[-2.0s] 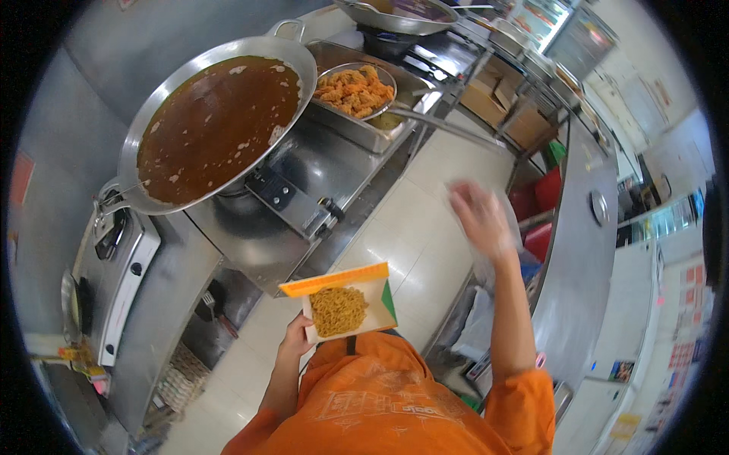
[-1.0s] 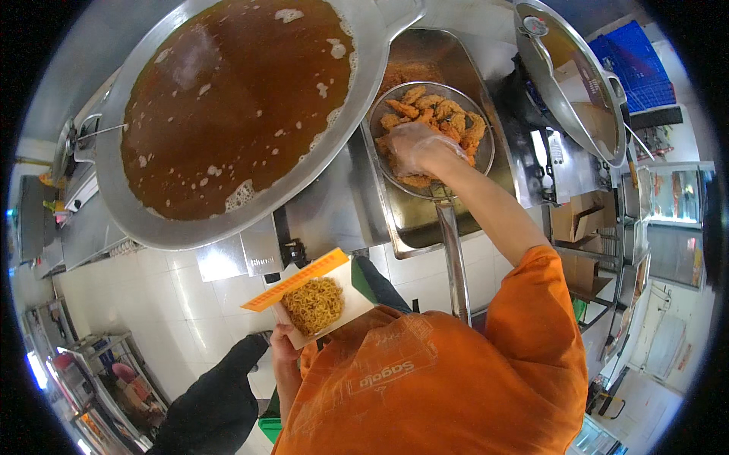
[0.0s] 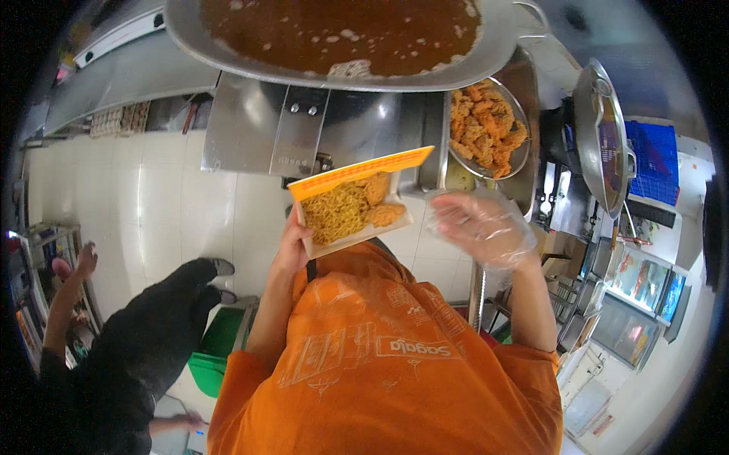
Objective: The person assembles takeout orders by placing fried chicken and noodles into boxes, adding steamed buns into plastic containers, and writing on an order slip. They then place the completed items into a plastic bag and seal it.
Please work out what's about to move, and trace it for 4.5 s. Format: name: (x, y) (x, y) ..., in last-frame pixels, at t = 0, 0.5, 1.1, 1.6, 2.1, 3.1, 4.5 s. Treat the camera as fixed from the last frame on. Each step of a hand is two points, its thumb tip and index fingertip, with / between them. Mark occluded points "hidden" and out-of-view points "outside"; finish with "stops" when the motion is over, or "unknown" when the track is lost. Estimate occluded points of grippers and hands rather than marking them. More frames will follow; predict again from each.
orange takeout box with noodles and chicken wings: (355, 202) (374, 199) (371, 193) (377, 187) (363, 188) (162, 308) hidden
fried chicken pieces: (382, 202) (344, 205) (333, 200) (336, 203) (331, 203) hidden hidden
fried chicken wing: hidden hidden hidden (513, 99) (496, 117) (209, 265) hidden
left hand: (305, 230)/(308, 196) (276, 245)/(287, 215) (271, 247)/(279, 217) (278, 249)/(286, 218) (273, 254)/(280, 228) (209, 300)/(199, 254) (29, 250)/(30, 240)
right hand: (443, 226)/(442, 204) (471, 106)/(474, 91) (455, 118)/(452, 96) (512, 101)/(517, 88) (491, 112)/(502, 107) (212, 284)/(198, 246) unknown

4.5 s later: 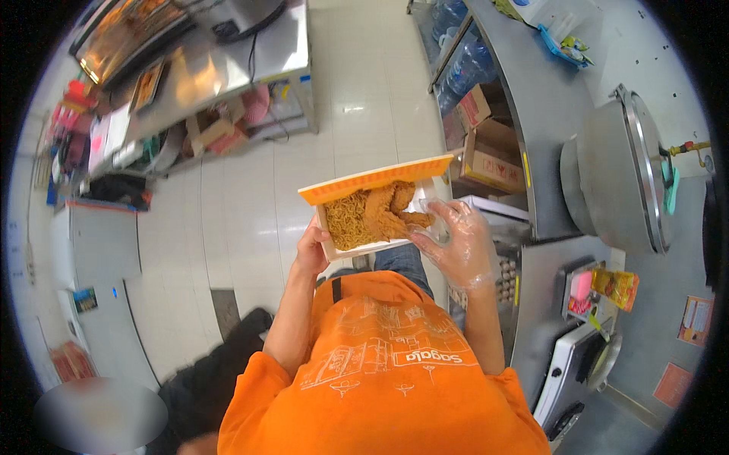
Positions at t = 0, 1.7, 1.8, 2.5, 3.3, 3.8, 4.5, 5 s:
orange takeout box with noodles and chicken wings: (374, 209) outside outside outside (172, 15) (166, 5) stops
fried chicken wing: (399, 216) outside outside outside hidden hidden hidden hidden
left hand: (324, 234)/(338, 198) outside outside outside (186, 5)/(189, 8) (139, 8)/(137, 12) (86, 72)/(85, 74) (82, 107)/(83, 110)
right hand: (416, 235)/(436, 206) outside outside outside outside (130, 22)/(127, 25) (128, 39)/(129, 40) (91, 76)/(91, 79)

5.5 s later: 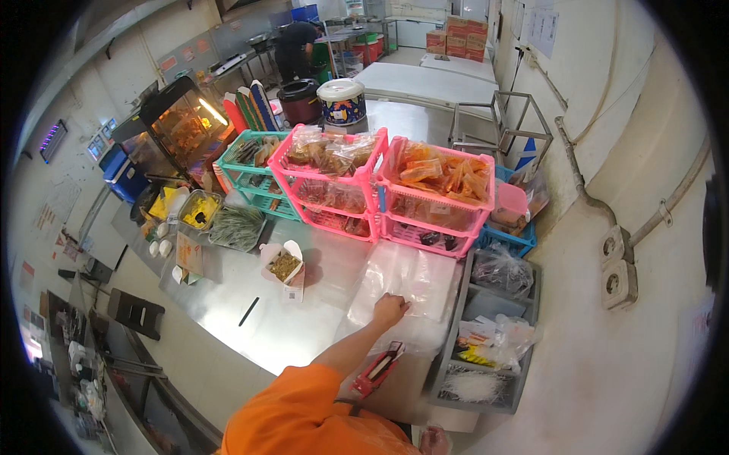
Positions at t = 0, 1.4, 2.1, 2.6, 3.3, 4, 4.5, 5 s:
clear plastic bag: (399, 290) (374, 317) (310, 355) (316, 342) (369, 309) (212, 296) (207, 166) (225, 106)
left hand: (408, 308)/(403, 301) (366, 278)/(366, 300) (298, 384)/(300, 356) (304, 331)/(304, 320) (401, 300)/(397, 300) (195, 272)/(200, 274) (144, 269)/(148, 269) (142, 354)/(142, 359)
right hand: (425, 427)/(429, 421) (413, 357)/(429, 337) (326, 327)/(331, 324) (430, 340)/(438, 324) (398, 314)/(404, 307) (225, 297)/(225, 281) (206, 153)/(211, 152) (227, 112)/(227, 103)

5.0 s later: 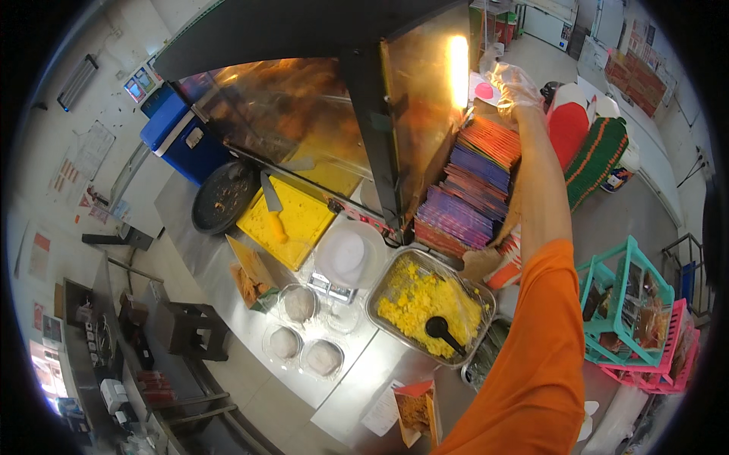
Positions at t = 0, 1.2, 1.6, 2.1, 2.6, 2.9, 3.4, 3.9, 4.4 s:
orange takeout box with noodles and chicken wings: (252, 276) (252, 276) (252, 276) (252, 276) (252, 276) (252, 276) (260, 269) (227, 305) outside
clear plastic glove: hidden (194, 410) (198, 346) (256, 223) (296, 214) stops
left hand: outside (198, 398)/(203, 402) (197, 347)/(200, 345) (250, 231)/(249, 232) (225, 254)/(230, 255) (236, 322)/(241, 323) (246, 270)/(251, 262) (219, 311)/(224, 310) (320, 450)/(328, 436)
right hand: (502, 94)/(501, 74) (208, 427)/(207, 415) (210, 331)/(214, 334) (288, 234)/(301, 215) (232, 256)/(243, 252) (294, 368)/(302, 372) (257, 301)/(269, 300) (251, 325)/(252, 325) outside

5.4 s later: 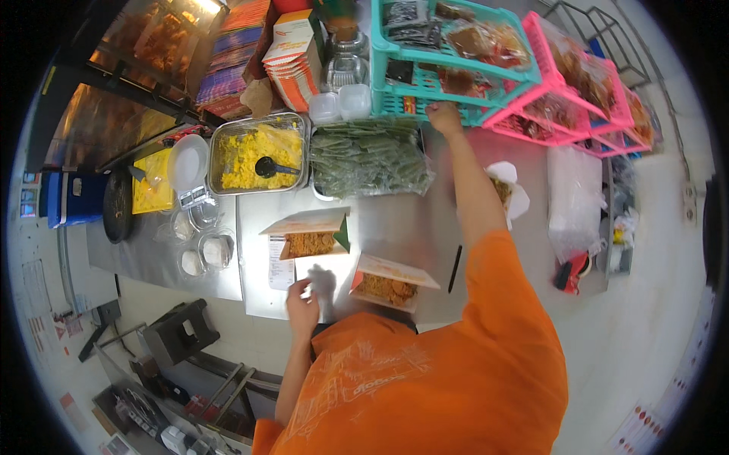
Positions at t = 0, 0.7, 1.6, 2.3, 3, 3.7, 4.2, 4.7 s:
red and green sauce packet: hidden (454, 293) (429, 276) stops
white printed order slip: (280, 264) (288, 266) (368, 289) stops
black pen: (454, 268) (454, 268) (492, 297) (377, 303) (373, 308) stops
left hand: (312, 293)/(307, 281) (295, 264)/(270, 255) (372, 289)/(375, 269) (363, 296)/(356, 273) stops
right hand: (422, 108)/(430, 104) (450, 281)/(448, 284) (479, 286)/(484, 288) (365, 289)/(370, 289) (363, 294)/(368, 295) (363, 296)/(368, 297) (370, 298)/(376, 300) (369, 295)/(375, 298)

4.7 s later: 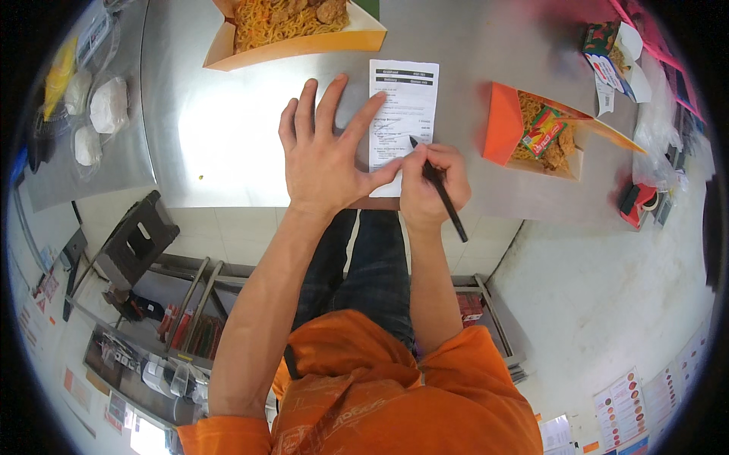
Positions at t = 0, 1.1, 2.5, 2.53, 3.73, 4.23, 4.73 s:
orange takeout box with noodles and chicken bites: (294, 28) (294, 28) (294, 28) (294, 28) (243, 106) (245, 108) (244, 90)
black pen: (439, 189) (506, 205) (449, 201) (454, 197) hidden hidden hidden
left hand: (396, 157)/(380, 99) (387, 159)/(373, 99) (393, 171)/(378, 106) (394, 171)/(378, 106) (176, 123)/(165, 103) (201, 158)/(162, 97) (176, 107)/(167, 87)
right hand: (407, 148)/(420, 155) (430, 157)/(444, 154) (424, 158)/(434, 161) (430, 154)/(440, 159) (300, 65)/(289, 33) (317, 86)/(284, 36) (307, 43)/(295, 11)

